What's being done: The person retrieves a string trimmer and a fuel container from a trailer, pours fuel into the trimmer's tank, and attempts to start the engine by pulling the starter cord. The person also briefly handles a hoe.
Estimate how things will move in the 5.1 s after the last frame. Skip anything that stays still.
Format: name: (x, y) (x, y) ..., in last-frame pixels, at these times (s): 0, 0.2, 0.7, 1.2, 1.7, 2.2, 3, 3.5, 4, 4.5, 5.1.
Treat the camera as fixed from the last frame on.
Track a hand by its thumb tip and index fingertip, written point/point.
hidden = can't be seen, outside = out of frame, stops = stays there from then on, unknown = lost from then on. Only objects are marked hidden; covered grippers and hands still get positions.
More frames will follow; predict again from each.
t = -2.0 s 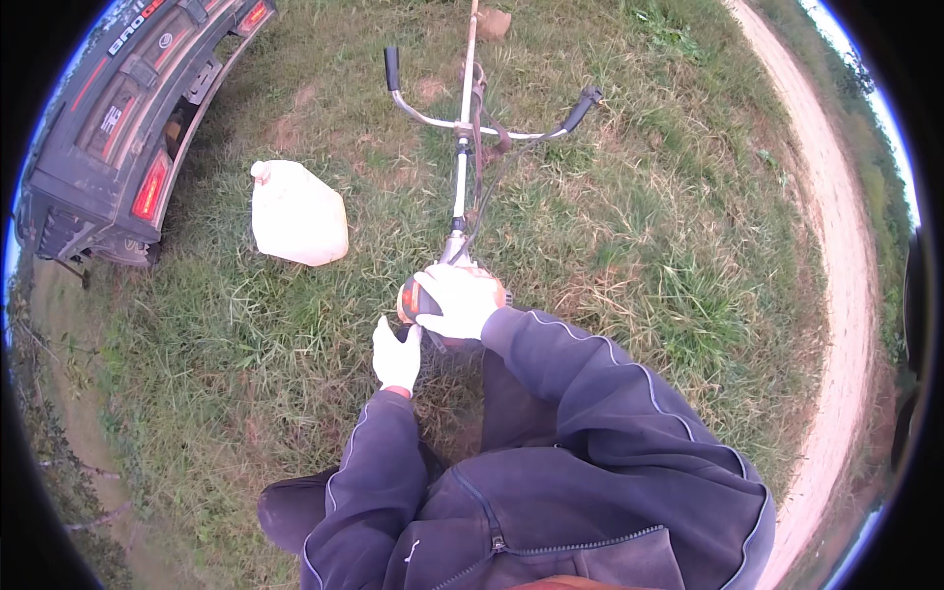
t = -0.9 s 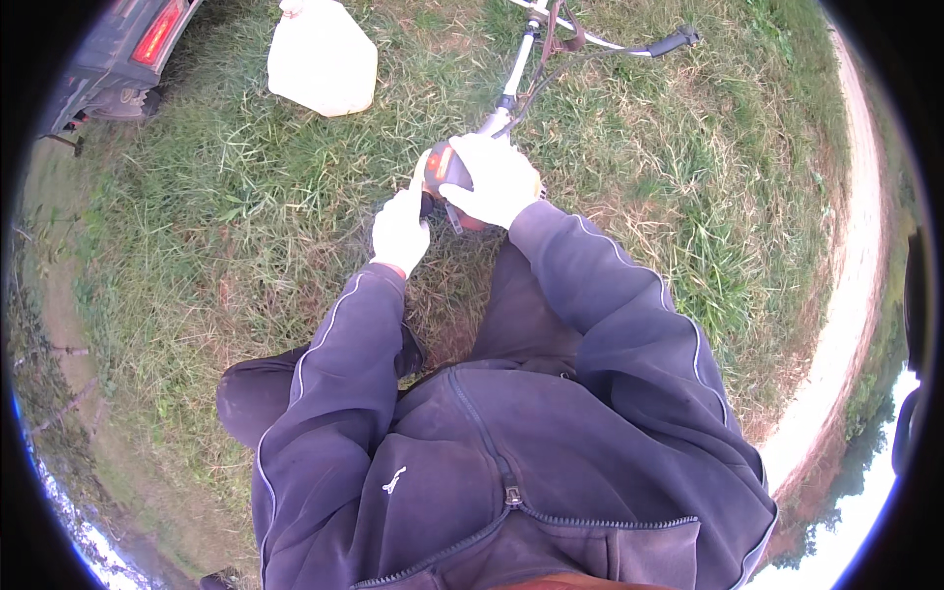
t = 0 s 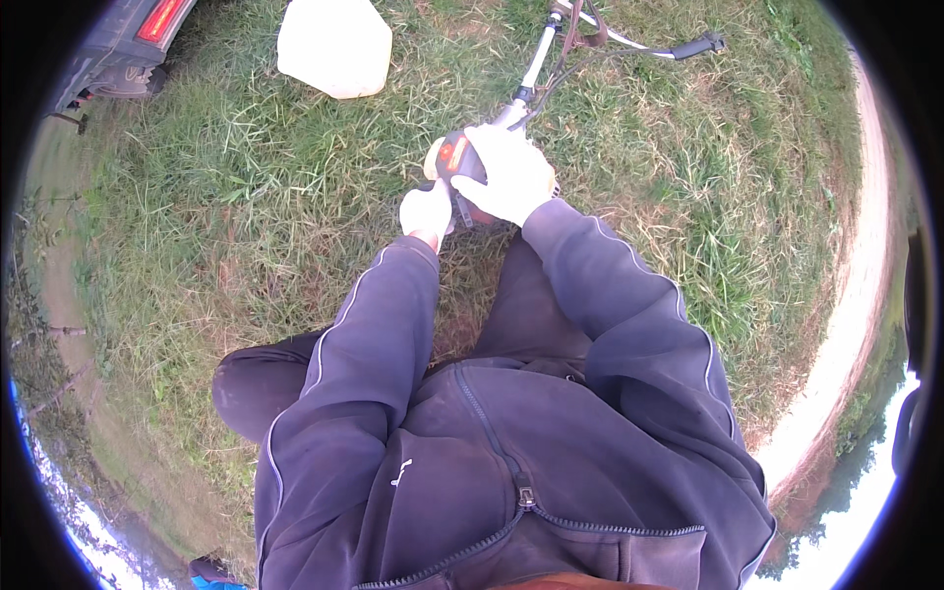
string trimmer with orange engine: (531, 80) (530, 78) (534, 75) (535, 74) (544, 57) (495, 56) (496, 54) (530, 35) (521, 29) stops
white plastic fuel jug: (335, 44) (335, 44) (335, 44) (335, 44) (335, 44) (335, 44) (340, 36) (216, 90) (137, 428) hidden hidden
left hand: (440, 175)/(441, 190) (451, 195)/(428, 189) (439, 171)/(447, 181) (454, 188)/(448, 204) (446, 179)/(424, 197) (362, 149)/(347, 131) (317, 15)/(303, 11) (187, 123)/(176, 115) (150, 439)/(141, 423) unknown
right hand: (463, 180)/(474, 134) (465, 181)/(474, 132) (463, 182)/(475, 134) (466, 180)/(476, 134) (455, 173)/(466, 126) (450, 169)/(447, 129) (462, 188)/(463, 133) (485, 193)/(484, 165) (683, 360)/(678, 350) (625, 361)/(632, 339) (481, 162)/(508, 185)

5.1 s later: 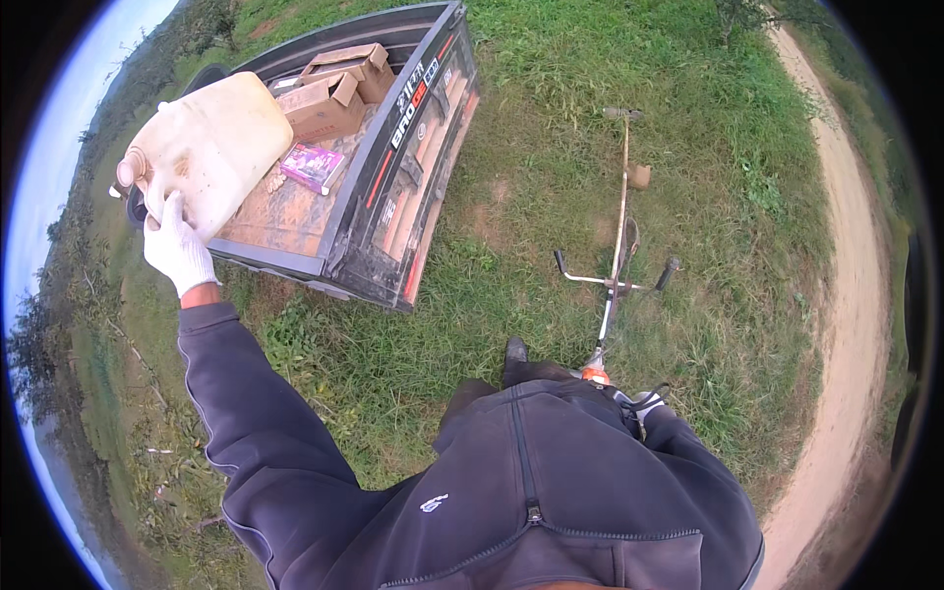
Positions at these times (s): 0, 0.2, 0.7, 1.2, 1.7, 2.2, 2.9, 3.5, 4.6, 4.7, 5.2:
white plastic fuel jug: (211, 150) (269, 171) (312, 205) (294, 197) hidden hidden hidden hidden hidden hidden hidden
left hand: (173, 198)/(172, 198) (230, 183)/(224, 186) (294, 208)/(290, 213) (314, 107)/(301, 96) (576, 124)/(582, 116) (650, 319)/(653, 317) (597, 366)/(602, 360) (589, 392)/(595, 395) (582, 392)/(582, 390) (582, 402)/(582, 401) (584, 383)/(584, 382)
right hand: (627, 406)/(633, 409) (637, 388)/(639, 384) (603, 458)/(604, 459) (557, 441)/(562, 444) (550, 437)/(551, 440) (567, 462)/(562, 466) (553, 418)/(552, 422) (575, 390)/(570, 391) (576, 394)/(576, 389) (579, 405)/(579, 400) (537, 447)/(531, 439)

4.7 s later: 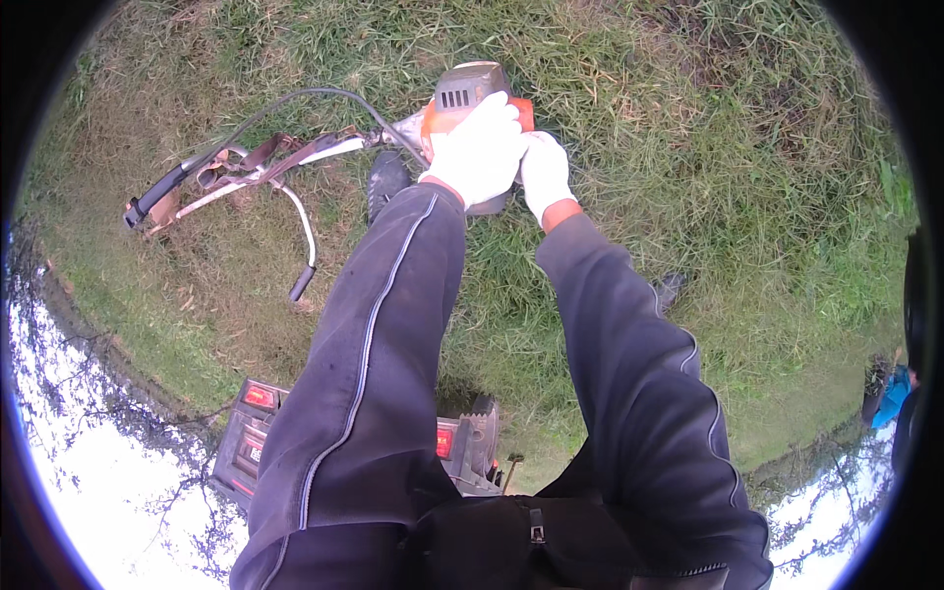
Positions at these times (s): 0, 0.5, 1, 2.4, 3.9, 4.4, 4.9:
string trimmer with orange engine: (333, 150) (317, 168) (318, 167) (313, 166) (316, 155) (314, 172) (310, 174)
left hand: (513, 153)/(511, 149) (469, 152)/(468, 151) (478, 157)/(478, 155) (479, 157)/(477, 150) (477, 147)/(479, 145) (480, 156)/(479, 155) (474, 173)/(478, 165)
right hand: (524, 137)/(512, 137) (641, 307)/(624, 313) (504, 147)/(498, 139) (487, 175)/(499, 147) (732, 538)/(720, 539) (495, 161)/(490, 154) (711, 505)/(702, 504)

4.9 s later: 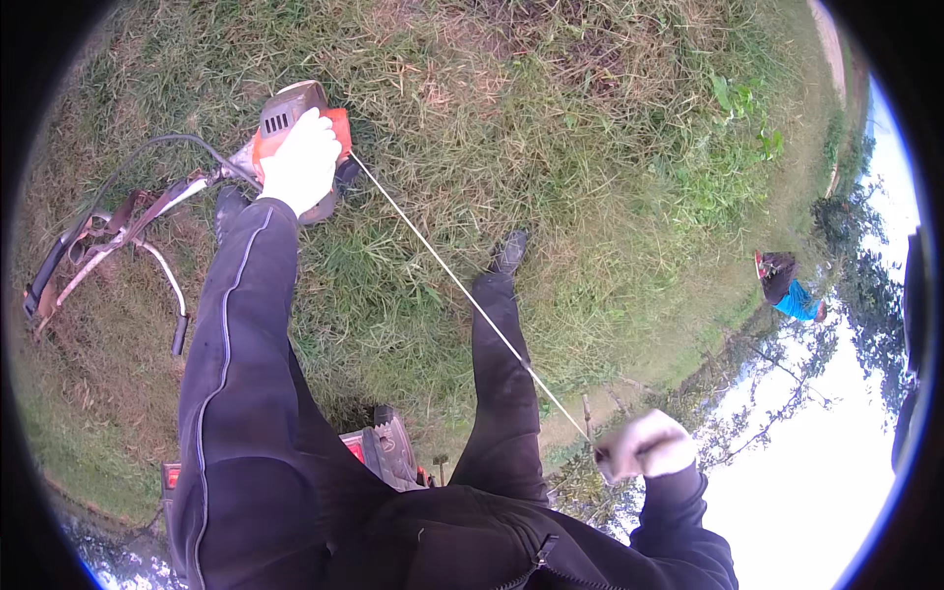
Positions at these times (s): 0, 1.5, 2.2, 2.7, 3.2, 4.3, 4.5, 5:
string trimmer with orange engine: (180, 195) (196, 179) (189, 191) (196, 179) (209, 179) (197, 180) (188, 187) (150, 213)
left hand: (329, 172)/(333, 164) (342, 163)/(341, 158) (338, 164)/(338, 161) (347, 162)/(349, 154) (335, 160)/(341, 150) (337, 162)/(338, 155) (349, 161)/(347, 148) (244, 224)/(236, 211)
right hand: (616, 420)/(607, 422) (386, 182)/(382, 189) (572, 405)/(568, 420) (355, 157)/(352, 149) (340, 199)/(343, 192) (355, 196)/(355, 211) (388, 232)/(392, 242) (445, 259)/(457, 257)

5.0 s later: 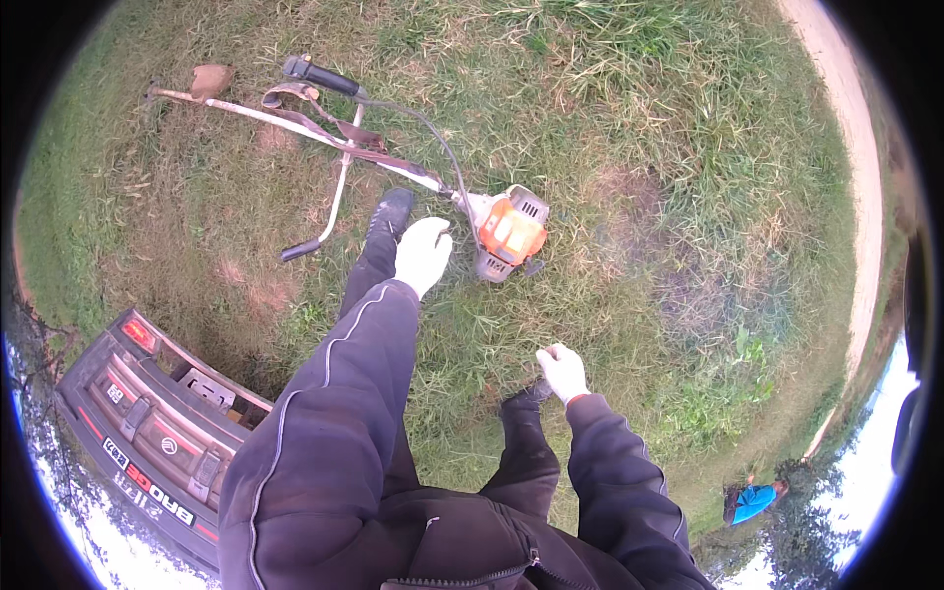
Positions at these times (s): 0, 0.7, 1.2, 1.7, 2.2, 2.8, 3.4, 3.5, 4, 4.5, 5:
string trimmer with orange engine: (386, 162) (382, 167) (318, 143) (283, 147) (231, 129) (267, 134) (259, 134) (267, 135) (249, 133) (262, 131) (284, 136)
left hand: (447, 237)/(446, 225) (354, 160)/(354, 158) (330, 279)/(329, 280) (437, 404)/(436, 402) (389, 426)/(383, 415) (322, 224)/(360, 223) (300, 264)/(305, 264) (291, 257)/(299, 253) (325, 279)/(354, 288) (265, 261)/(325, 216) (383, 153)/(432, 88)
right hand: (541, 352)/(546, 356) (447, 304)/(448, 310) (323, 209)/(340, 207) (300, 283)/(310, 257) (208, 228)/(212, 248) (336, 366)/(337, 314) (310, 407)/(337, 387) (329, 395)/(353, 373) (356, 352)/(326, 292) (419, 331)/(433, 231) (400, 271)/(402, 253)

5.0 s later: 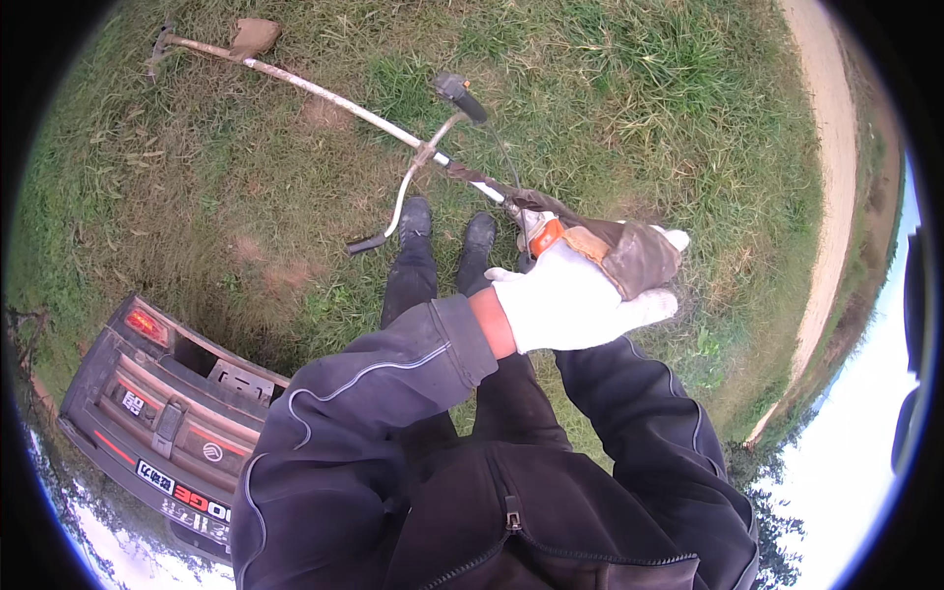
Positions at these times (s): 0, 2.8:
string trimmer with orange engine: (440, 159) (481, 523)
left hand: (663, 305)/(665, 250) outside
right hand: (499, 285)/(494, 267) (552, 557)/(590, 507)

